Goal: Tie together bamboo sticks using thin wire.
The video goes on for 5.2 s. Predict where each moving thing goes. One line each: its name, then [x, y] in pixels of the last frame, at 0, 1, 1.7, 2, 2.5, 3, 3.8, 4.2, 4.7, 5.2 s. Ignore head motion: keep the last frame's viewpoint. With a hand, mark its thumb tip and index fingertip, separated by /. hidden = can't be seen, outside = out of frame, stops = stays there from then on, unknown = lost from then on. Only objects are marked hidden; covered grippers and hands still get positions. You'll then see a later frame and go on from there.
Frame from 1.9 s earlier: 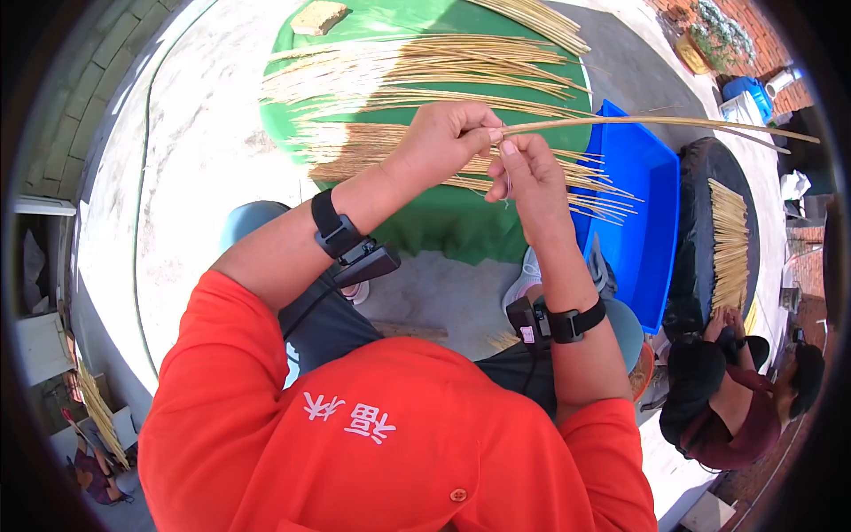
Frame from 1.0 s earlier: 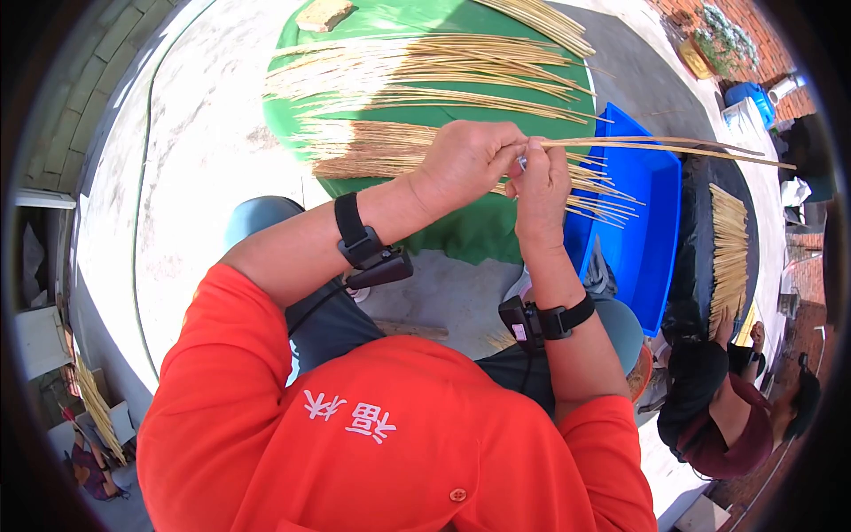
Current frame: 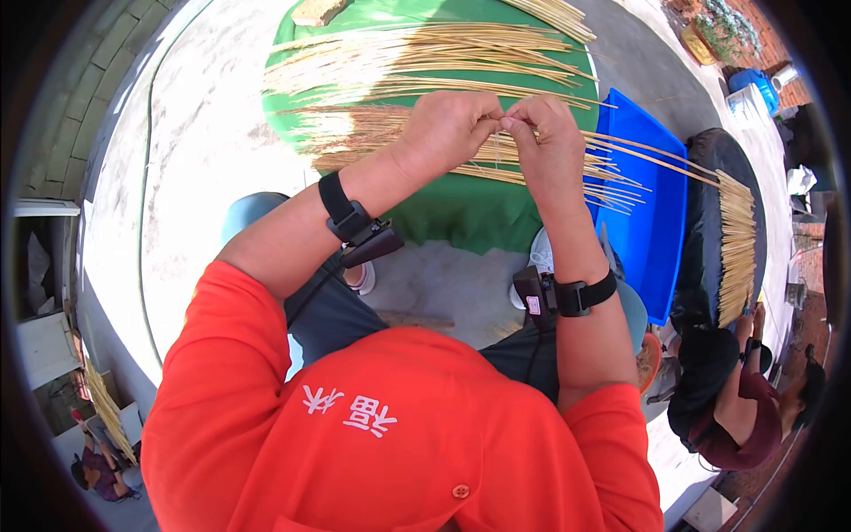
needle with white thread: [503, 136] [663, 109] [677, 122] [679, 124] [644, 119] [585, 107] [531, 123] [521, 122] [513, 126] [498, 142]
pair of thin bamboo sticks: [532, 128] [465, 95] [452, 114] [450, 115] [462, 119] hidden hidden hidden hidden hidden
left hand: [502, 119]/[495, 114] [434, 92]/[429, 91] [418, 108]/[420, 106] [411, 109]/[419, 107] [418, 109]/[426, 99] [515, 68]/[518, 54] [504, 87]/[509, 94] [471, 77]/[475, 88] [447, 109]/[446, 118] [421, 132]/[420, 130]
right hand: [505, 121]/[514, 116] [684, 106]/[673, 103] [697, 124]/[687, 121] [692, 122]/[683, 121] [661, 109]/[653, 111] [602, 91]/[593, 96] [549, 107]/[543, 114] [537, 113]/[535, 115] [532, 109]/[531, 111] [505, 121]/[503, 121]

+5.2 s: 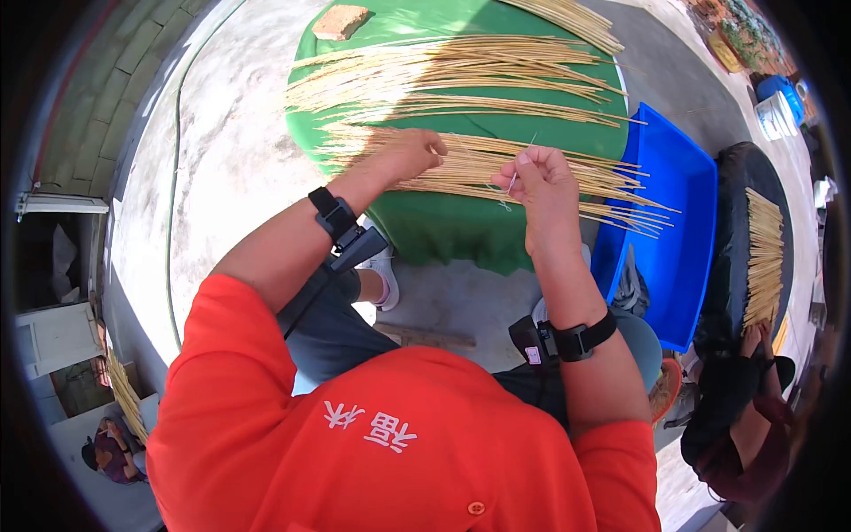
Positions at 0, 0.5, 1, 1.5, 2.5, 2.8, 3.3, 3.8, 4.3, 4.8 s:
needle with white thread: [515, 176] [520, 185] [515, 189] [515, 185] [523, 170] [526, 170] [536, 172] [534, 164] [500, 165] [499, 166]
pair of thin bamboo sticks: hidden [466, 101] [475, 76] [450, 52] [506, 153] [510, 156] [520, 156] [497, 135] [489, 129] [487, 130]
left hand: [440, 158]/[439, 154] [442, 113]/[440, 105] [441, 86]/[449, 81] [422, 65]/[423, 65] [498, 158]/[502, 164] [501, 160]/[502, 168] [505, 162]/[516, 167] [488, 140]/[492, 148] [483, 131]/[492, 140] [481, 131]/[490, 142]
right hand: [522, 153]/[520, 153] [524, 167]/[522, 166] [517, 169]/[515, 172] [516, 162]/[514, 164] [521, 140]/[515, 140] [523, 143]/[519, 146] [536, 141]/[536, 149] [535, 146]/[532, 150] [505, 165]/[501, 162] unknown

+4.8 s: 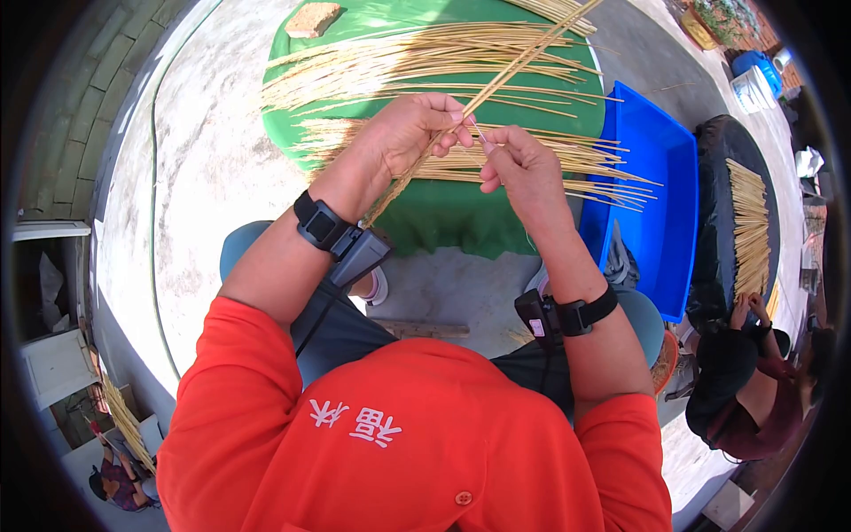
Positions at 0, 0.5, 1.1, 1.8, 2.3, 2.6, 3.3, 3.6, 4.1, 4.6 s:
pair of thin bamboo sticks: [469, 108] [469, 110] [473, 116] [477, 125] [479, 116] [480, 115] [491, 140] [493, 129] [493, 120] [496, 130]
left hand: [464, 109]/[473, 119] [462, 111]/[472, 120] [465, 118]/[472, 127] [471, 127]/[473, 136] [468, 120]/[472, 128] [467, 123]/[465, 126] [479, 138]/[476, 144] [482, 133]/[481, 137] [477, 125]/[476, 126] [479, 126]/[471, 125]

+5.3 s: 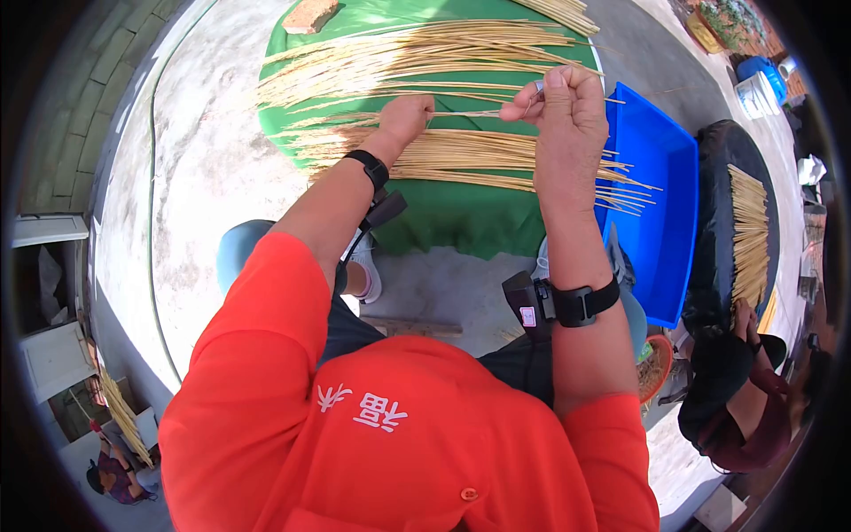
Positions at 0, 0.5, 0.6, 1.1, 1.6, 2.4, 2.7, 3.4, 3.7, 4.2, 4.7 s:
needle with white thread: [535, 94] [550, 101] [550, 105] [552, 102] [529, 132] [505, 142] [503, 143] [507, 155] [513, 151] [513, 157] [516, 147]
pair of thin bamboo sticks: hidden hidden hidden hidden [423, 88] [413, 1] [430, 68] [494, 134] [500, 133] [499, 140] [482, 120]
left hand: [430, 111]/[429, 110] [419, 107]/[422, 111] [417, 106]/[423, 109] [418, 108]/[421, 110] [408, 94]/[411, 90] outside/[415, 4] [436, 53]/[439, 60] [489, 139]/[486, 141] [486, 138]/[488, 145] [488, 143]/[489, 149] [474, 128]/[476, 132]
right hand: [551, 74]/[540, 79] [575, 82]/[575, 75] [572, 87]/[574, 78] [584, 91]/[585, 88] [542, 108]/[539, 105] [515, 114]/[511, 113] [512, 111]/[510, 112] [502, 120]/[502, 123] [513, 116]/[510, 118] [512, 120]/[510, 122] [516, 113]/[517, 117]

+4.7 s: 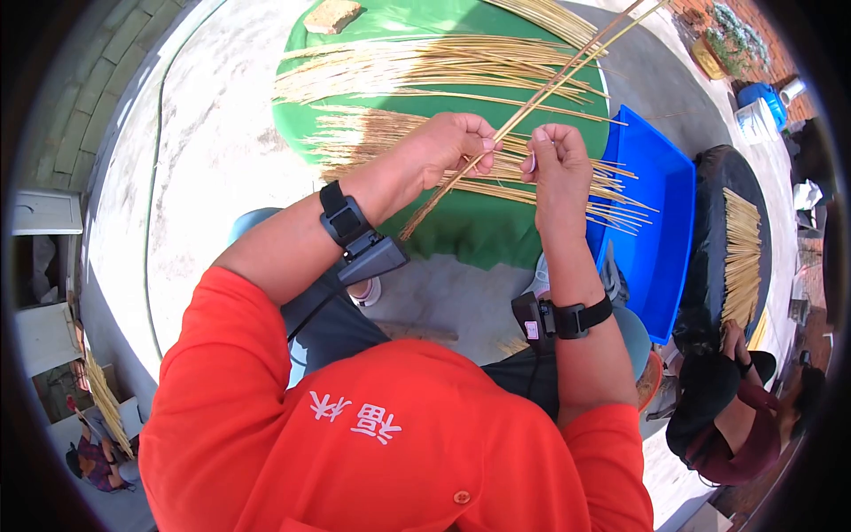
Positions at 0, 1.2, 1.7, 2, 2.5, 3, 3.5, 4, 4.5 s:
needle with white thread: [533, 160] [496, 162] [492, 153] [491, 158] [491, 153] [492, 158] [498, 163] [491, 160] [495, 133]
pair of thin bamboo sticks: [503, 132] [493, 116] [495, 123] [497, 126] [496, 123] [502, 133] [510, 142] [511, 130] [508, 131]
left hand: [495, 138]/[496, 143] [480, 120]/[483, 128] [484, 127]/[483, 135] [486, 133]/[485, 137] [482, 126]/[481, 129] [491, 136]/[487, 137] [496, 146]/[497, 147] [490, 132]/[484, 129] [489, 133]/[481, 131]
right hand: [536, 128]/[536, 131] [492, 155]/[489, 151] [491, 157]/[489, 159] [491, 157]/[488, 158] [488, 154]/[488, 154] [493, 156]/[489, 157] [502, 152]/[499, 157] [525, 132]/[537, 114] [495, 127]/[502, 124]

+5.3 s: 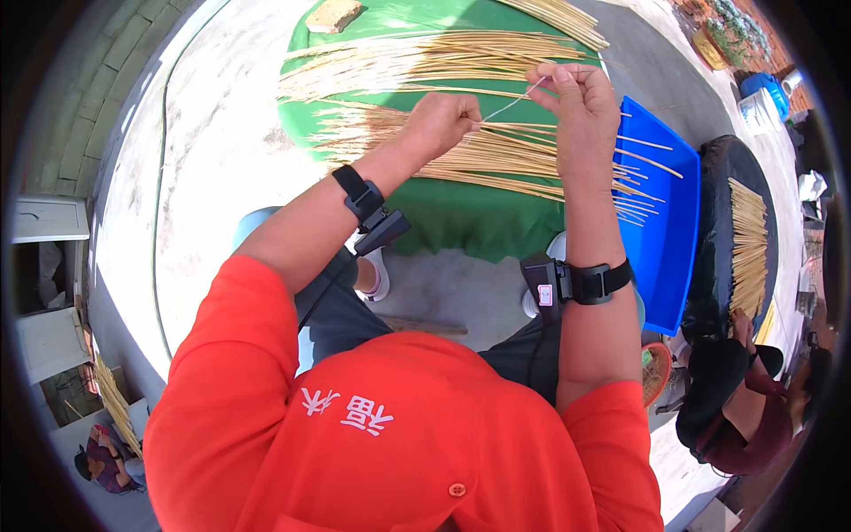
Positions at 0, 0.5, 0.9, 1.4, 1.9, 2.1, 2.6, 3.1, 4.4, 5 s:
needle with white thread: [529, 90] [589, 106] [572, 126] [563, 133] [541, 149] [544, 151] [534, 157] [533, 153] [520, 148] [556, 152]
pair of thin bamboo sticks: [495, 129] [475, 121] [471, 123] [466, 124] hidden hidden hidden hidden hidden hidden
pair of thin bamboo sticks: [465, 90] [465, 90] [465, 90] [465, 90] [465, 90] [466, 90] [469, 93] [477, 59] [511, 132] [511, 137]
left hand: [475, 121]/[471, 118] [449, 104]/[449, 103] [447, 107]/[444, 106] [445, 112]/[441, 111] [439, 88]/[439, 81] [442, 92]/[442, 84] [446, 87]/[447, 81] [446, 55]/[448, 51] [508, 126]/[503, 137] [485, 141]/[486, 139]
right hand: [554, 66]/[554, 71] [611, 88]/[608, 92] [593, 111]/[589, 112] [581, 114]/[577, 115] [554, 131]/[553, 132] [553, 135]/[553, 136] [540, 142]/[541, 145] [540, 129]/[538, 134] [524, 115]/[520, 118] [555, 113]/[550, 122]

